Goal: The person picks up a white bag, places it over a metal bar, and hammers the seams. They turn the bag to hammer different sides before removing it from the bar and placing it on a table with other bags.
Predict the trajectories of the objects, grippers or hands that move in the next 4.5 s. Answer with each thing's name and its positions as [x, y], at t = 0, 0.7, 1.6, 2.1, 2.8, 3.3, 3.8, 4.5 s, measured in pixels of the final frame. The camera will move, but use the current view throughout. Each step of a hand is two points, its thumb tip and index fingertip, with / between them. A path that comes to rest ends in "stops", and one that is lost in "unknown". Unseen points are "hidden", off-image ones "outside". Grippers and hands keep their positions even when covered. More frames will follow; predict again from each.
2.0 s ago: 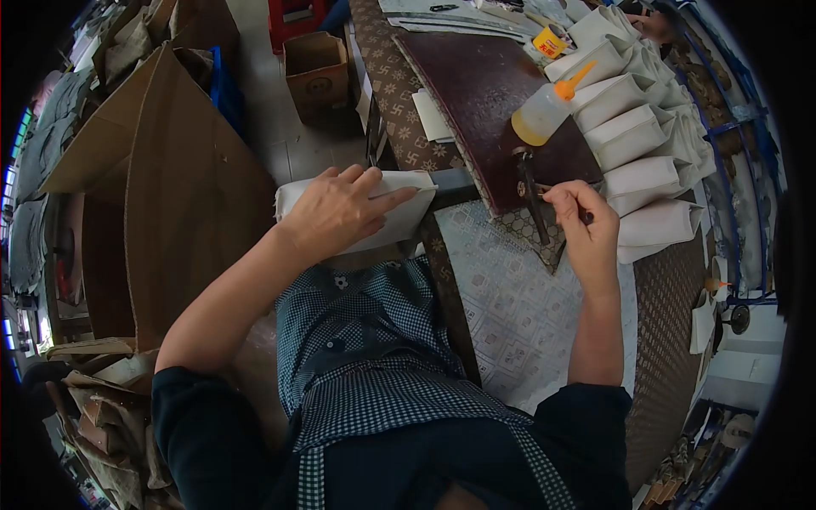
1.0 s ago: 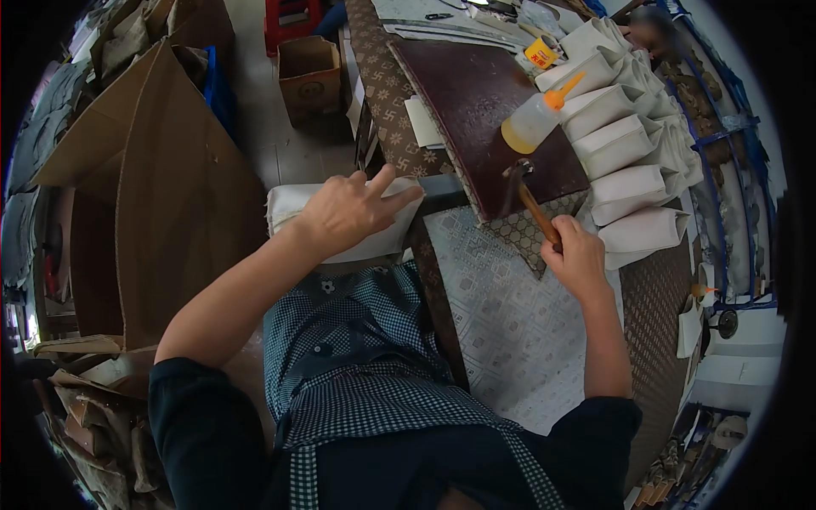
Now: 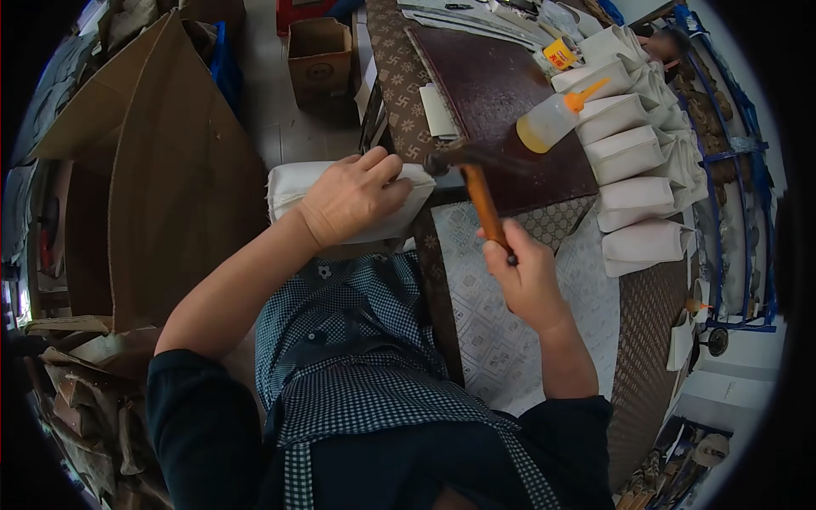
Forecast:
white bag: [319, 191] [354, 222] [367, 213] [361, 215] [358, 211] [344, 211] [338, 205] [332, 205]
wooden-handled hammer: [482, 201] [492, 210] [474, 191] [464, 190] [443, 193] [417, 206] [401, 203] [392, 195]
left hand: [392, 199]/[402, 186] [388, 189]/[385, 175] [377, 204]/[368, 180] [356, 207]/[358, 187] [353, 210]/[340, 189] [329, 211]/[321, 190] [328, 211]/[315, 190] [317, 219]/[298, 192]
right hand: [486, 246]/[487, 236] [479, 250]/[478, 247] [464, 238]/[464, 241] [465, 235]/[459, 236] [435, 240]/[435, 241] [428, 242]/[427, 240] [402, 248]/[410, 249] [400, 239]/[406, 244]

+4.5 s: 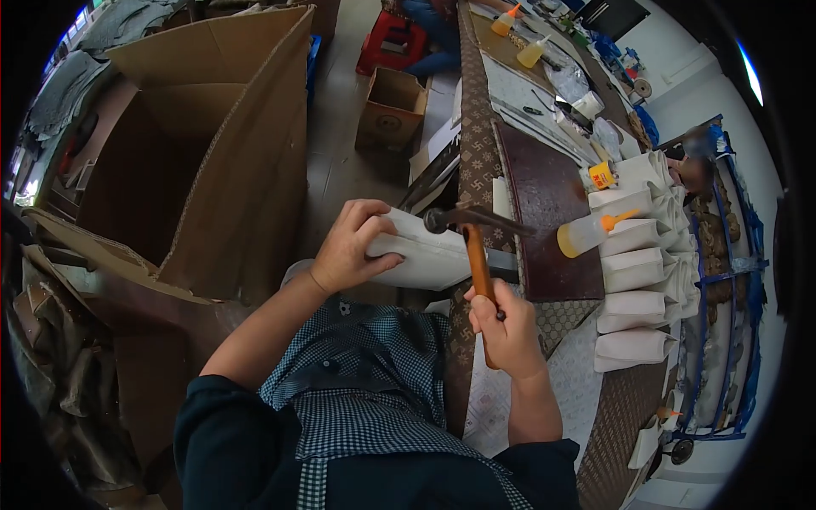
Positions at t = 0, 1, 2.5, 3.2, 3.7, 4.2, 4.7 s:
wooden-handled hammer: [478, 261] [461, 257] [399, 262] [474, 286] [502, 297] [558, 295] [519, 281]
left hand: [395, 260]/[392, 231] [380, 274]/[382, 235] [384, 284]/[365, 202] [387, 289]/[362, 202] [385, 287]/[367, 220] [381, 283]/[358, 209] [384, 283]/[358, 209]
right hand: [477, 296]/[475, 302] [458, 292]/[462, 297] [420, 291]/[432, 283] [475, 312]/[484, 314] [500, 322]/[509, 328] [548, 319]/[553, 317] [508, 316]/[516, 323]

